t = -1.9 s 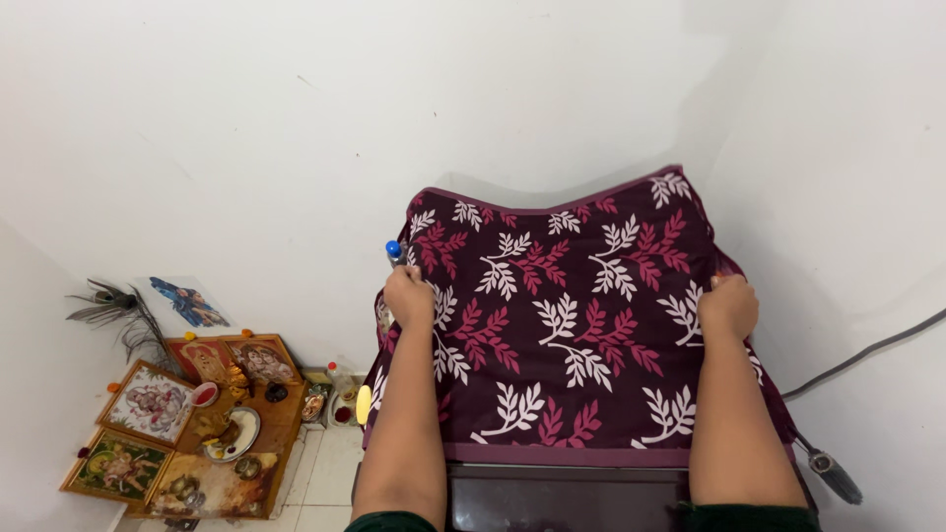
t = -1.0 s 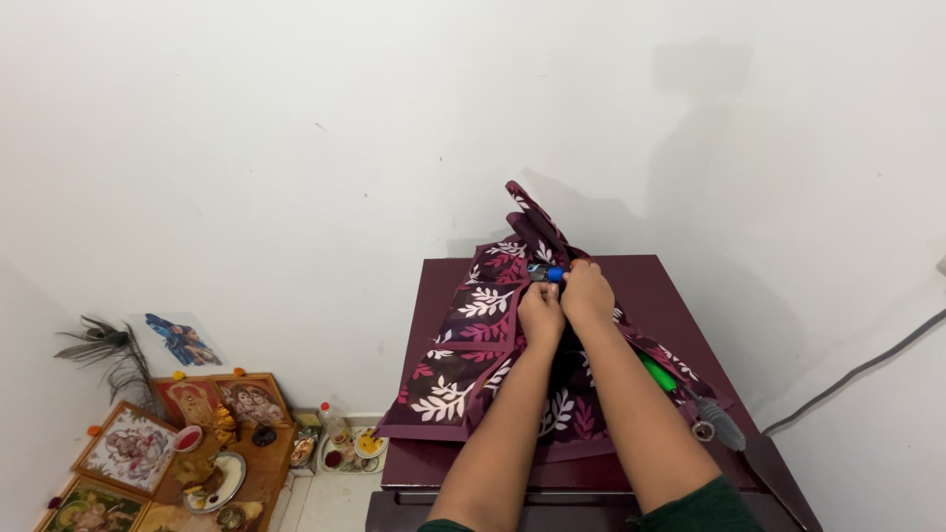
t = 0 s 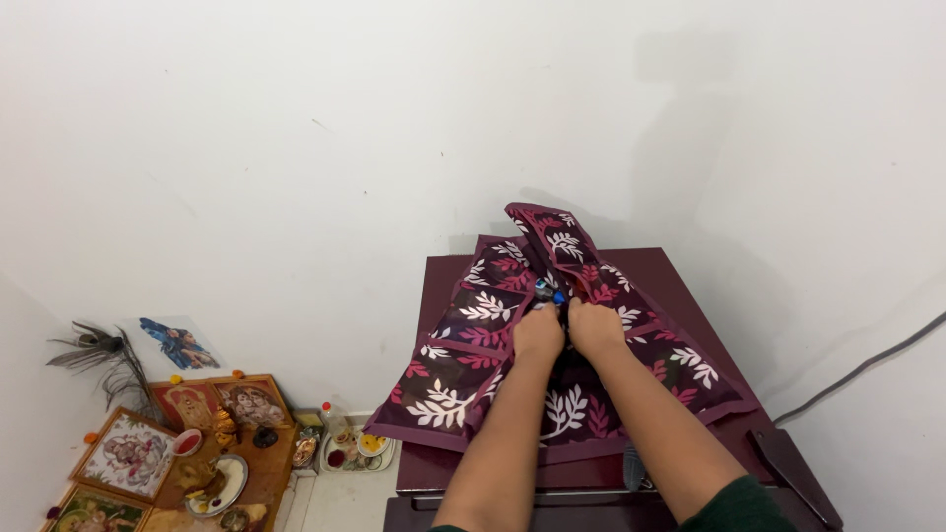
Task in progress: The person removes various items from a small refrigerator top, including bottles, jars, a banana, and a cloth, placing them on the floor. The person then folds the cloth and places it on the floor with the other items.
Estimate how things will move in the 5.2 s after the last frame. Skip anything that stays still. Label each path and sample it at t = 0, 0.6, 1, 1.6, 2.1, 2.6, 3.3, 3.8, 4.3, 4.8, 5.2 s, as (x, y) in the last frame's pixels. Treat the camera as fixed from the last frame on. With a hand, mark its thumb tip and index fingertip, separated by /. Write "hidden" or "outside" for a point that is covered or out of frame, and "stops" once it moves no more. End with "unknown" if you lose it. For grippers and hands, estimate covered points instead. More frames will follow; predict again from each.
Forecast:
maroon leaf-print fridge cover with filled pockets: (559, 337) (566, 303) (556, 306) (571, 296) (556, 297) (454, 358) outside outside outside outside outside
left hand: (556, 316)/(551, 315) (566, 245)/(559, 244) (588, 330)/(555, 276) (600, 343)/(558, 335) (563, 338)/(549, 324) (479, 504)/(447, 477) unknown
right hand: (579, 317)/(583, 311) (580, 252)/(578, 265) (572, 254)/(576, 271) (647, 238)/(596, 222) (628, 219)/(600, 224) (511, 237)/(476, 235) outside outside outside outside outside

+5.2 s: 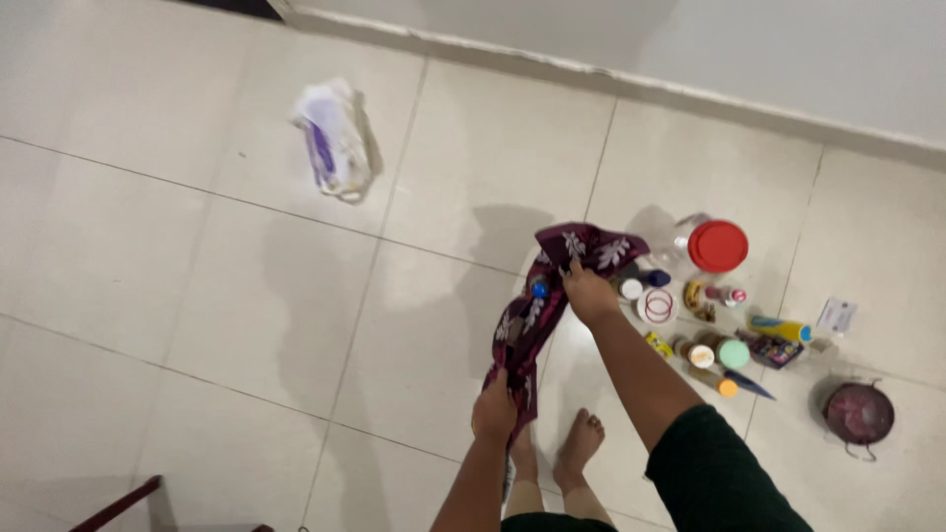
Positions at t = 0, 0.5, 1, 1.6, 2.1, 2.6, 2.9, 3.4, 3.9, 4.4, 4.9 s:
maroon leaf-print fridge cover with filled pockets: (529, 316) (532, 307) (536, 292) (528, 295) stops
small pink patterned cloth: (859, 412) (859, 412) (859, 412) (859, 412) (859, 412) (859, 412) (859, 412) (859, 412) (859, 412) (859, 412) (806, 369)
left hand: (508, 391)/(504, 372) (504, 351)/(502, 339) (528, 367)/(513, 341) (564, 448)/(547, 397) outside/(648, 491) outside outside outside outside/(868, 502) (824, 452)/(833, 423) (802, 410)/(798, 386)
right hand: (575, 290)/(574, 288) (569, 280)/(566, 276) (574, 323)/(563, 305) (597, 498)/(592, 469) outside outside outside outside outside (821, 427)/(839, 411) (790, 370)/(809, 365)

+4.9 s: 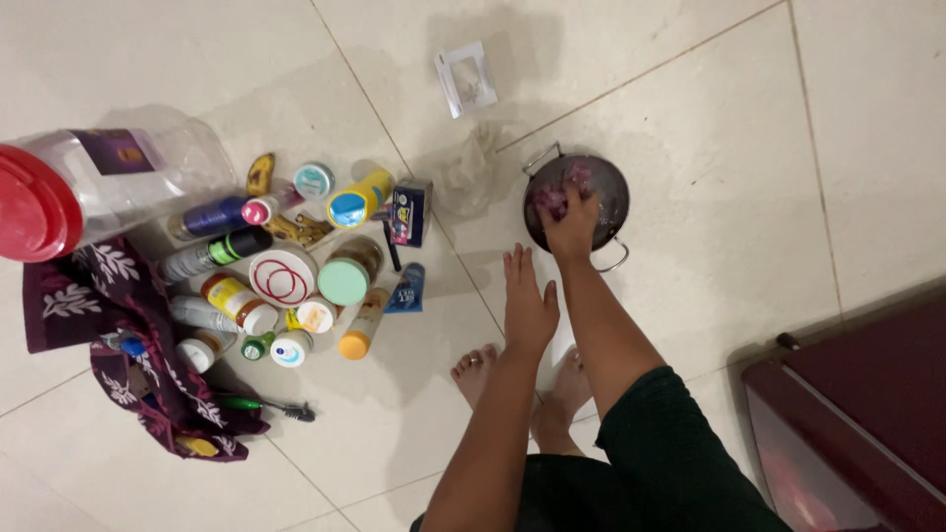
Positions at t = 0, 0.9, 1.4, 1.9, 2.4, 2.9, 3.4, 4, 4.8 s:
small pink patterned cloth: (563, 192) (568, 229) (558, 211) (545, 218) (566, 221) hidden hidden outside hidden
left hand: (550, 285)/(527, 250) (562, 274)/(544, 238) (551, 268)/(539, 237) (548, 263)/(545, 241) (537, 267)/(527, 250) (543, 286)/(535, 268) (577, 459)/(545, 421) unknown
right hand: (541, 210)/(564, 184) (566, 212)/(571, 199) (552, 197)/(546, 208) (547, 222)/(551, 206) (557, 213)/(559, 203) (570, 214)/(558, 248) (603, 274)/(574, 318) outside unknown

